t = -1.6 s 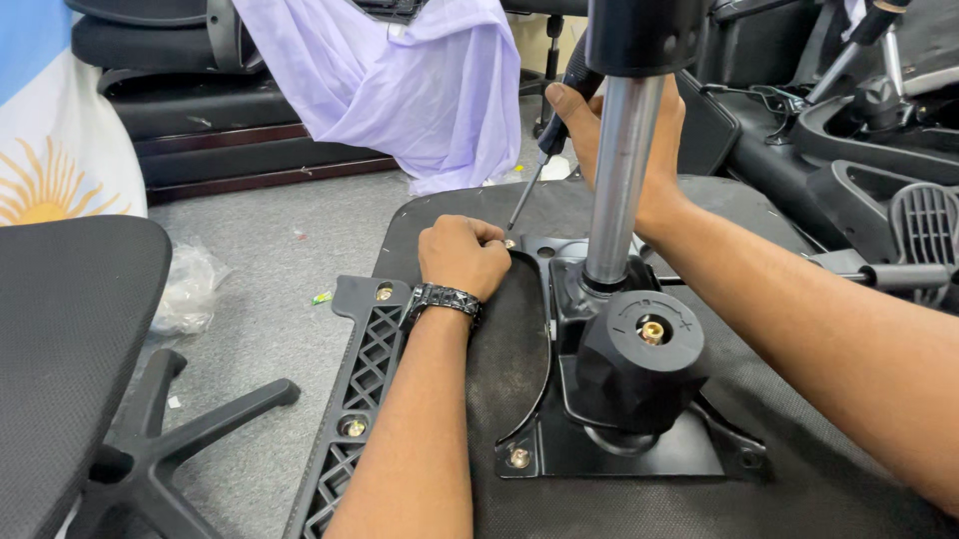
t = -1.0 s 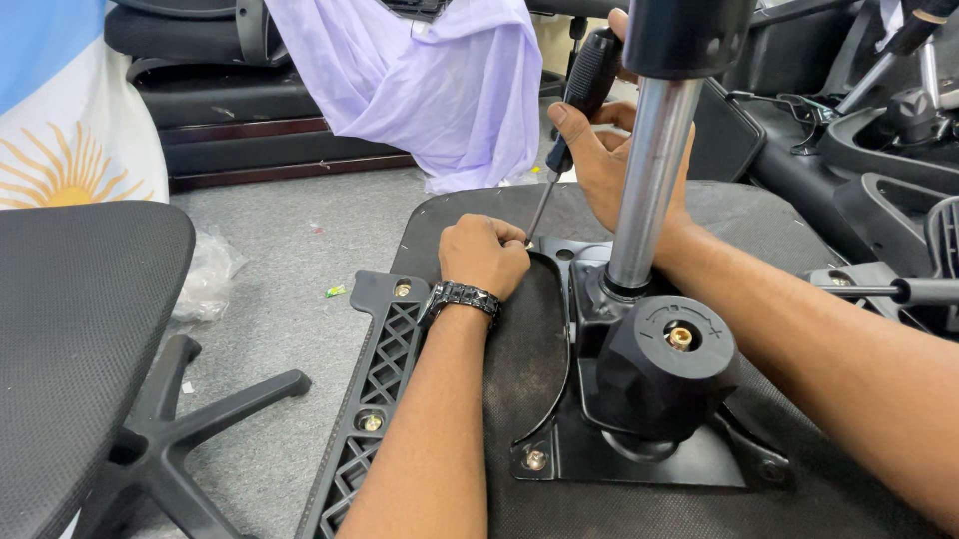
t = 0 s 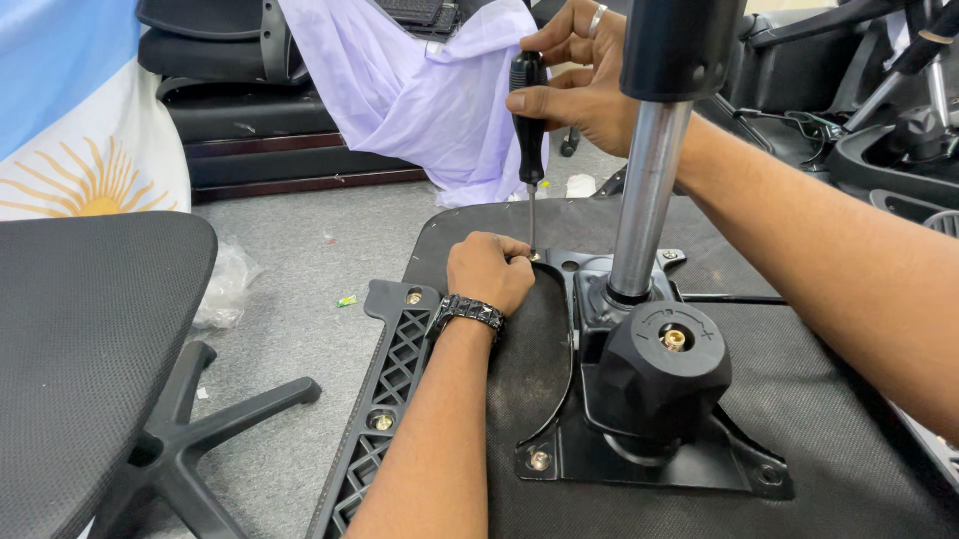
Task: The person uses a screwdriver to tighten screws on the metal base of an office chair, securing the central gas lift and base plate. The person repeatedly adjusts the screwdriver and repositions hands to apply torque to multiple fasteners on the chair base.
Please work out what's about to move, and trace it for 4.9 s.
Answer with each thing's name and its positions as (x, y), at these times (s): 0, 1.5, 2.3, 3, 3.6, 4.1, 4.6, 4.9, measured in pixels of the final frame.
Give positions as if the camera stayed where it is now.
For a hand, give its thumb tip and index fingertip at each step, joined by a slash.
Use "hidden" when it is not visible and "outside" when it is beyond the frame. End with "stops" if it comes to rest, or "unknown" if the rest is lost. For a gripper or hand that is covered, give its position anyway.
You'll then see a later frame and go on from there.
black-handled screwdriver: (530, 154) (528, 157) (532, 150) (733, 50) (867, 90) outside (752, 329) (637, 333)
left hand: (515, 259)/(525, 250) (513, 261)/(523, 251) (534, 247)/(525, 245) (595, 195)/(584, 223) (623, 192)/(599, 259) (621, 180)/(576, 252) (542, 210)/(547, 237) (517, 302)/(544, 323)
right hand: (513, 100)/(535, 49) (507, 109)/(539, 55) (511, 103)/(541, 40) outside outside outside (885, 148)/outside (666, 201)/(701, 96)

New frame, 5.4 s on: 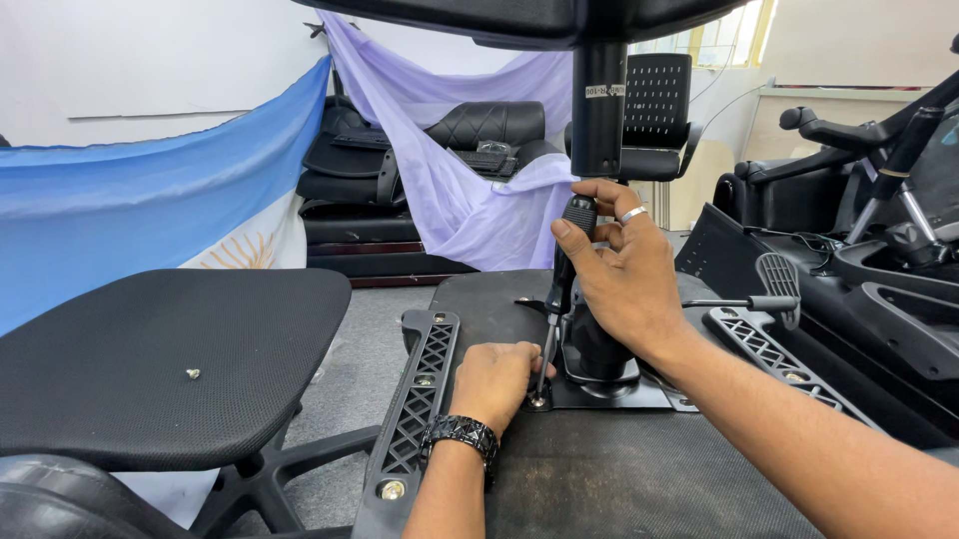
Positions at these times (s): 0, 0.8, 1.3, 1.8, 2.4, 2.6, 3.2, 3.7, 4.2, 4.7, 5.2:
black-handled screwdriver: (560, 293) (532, 288) (543, 283) (540, 290) (539, 288) (542, 290) (538, 287) (533, 296) (537, 295) stops
left hand: (533, 349)/(545, 372) (547, 389)/(532, 390) (548, 389)/(531, 392) (545, 393)/(531, 396) (543, 393)/(531, 394) stops
right hand: (556, 227)/(577, 192) (525, 252)/(521, 183) (543, 232)/(540, 178) (545, 216)/(527, 190) (552, 213)/(535, 184) (550, 218)/(535, 186) (536, 229)/(535, 180) (533, 239)/(528, 191) (534, 237)/(530, 189) (534, 239)/(547, 191) (515, 244)/(537, 189)

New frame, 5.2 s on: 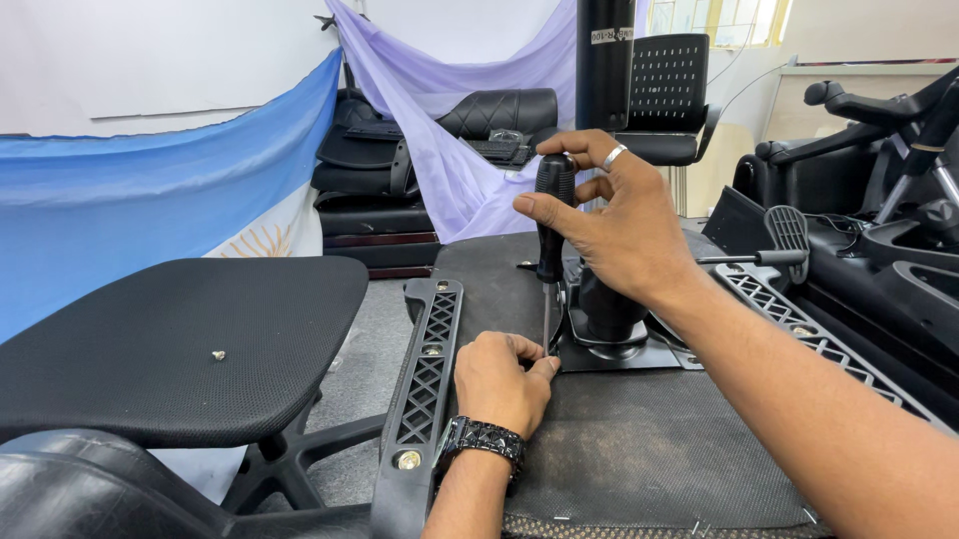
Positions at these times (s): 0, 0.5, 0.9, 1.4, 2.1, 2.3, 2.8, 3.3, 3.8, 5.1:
left hand: (553, 360)/(539, 360) (553, 359)/(539, 360) (552, 356)/(541, 356) (557, 353)/(548, 349) (562, 353)/(548, 356) (560, 352)/(546, 352) (561, 349)/(548, 346) (557, 350)/(546, 341) stops
right hand: (520, 207)/(541, 153) (535, 203)/(544, 136) (524, 210)/(528, 144) (523, 212)/(545, 135) (518, 213)/(537, 140) (524, 207)/(539, 139) (539, 207)/(547, 134) (529, 220)/(549, 143) (534, 217)/(556, 135) (538, 227)/(556, 137)

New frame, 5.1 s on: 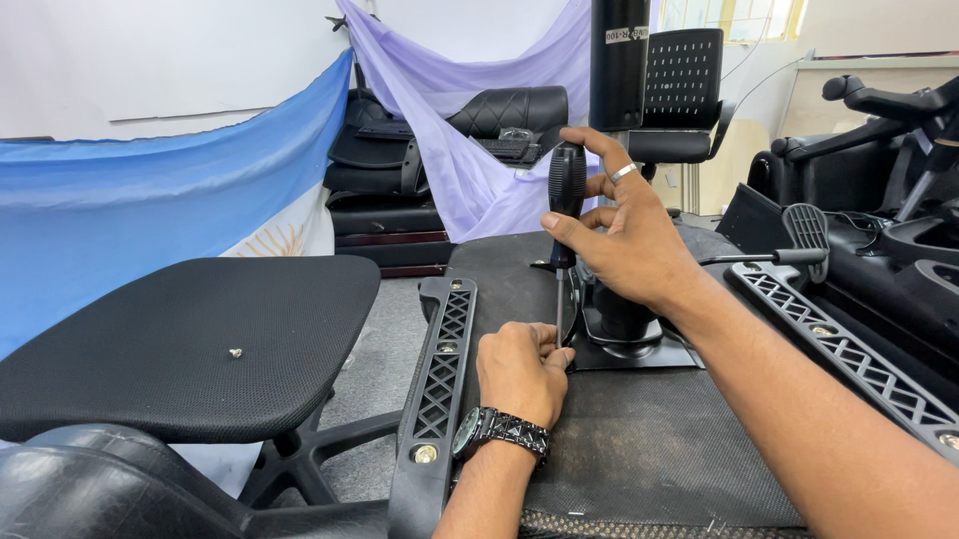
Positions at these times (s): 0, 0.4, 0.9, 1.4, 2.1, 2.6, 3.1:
right hand: (552, 224)/(570, 134) (560, 213)/(587, 133) (564, 207)/(576, 132) (563, 204)/(581, 131) (558, 221)/(574, 131) (554, 216)/(569, 132) (549, 210)/(549, 138)

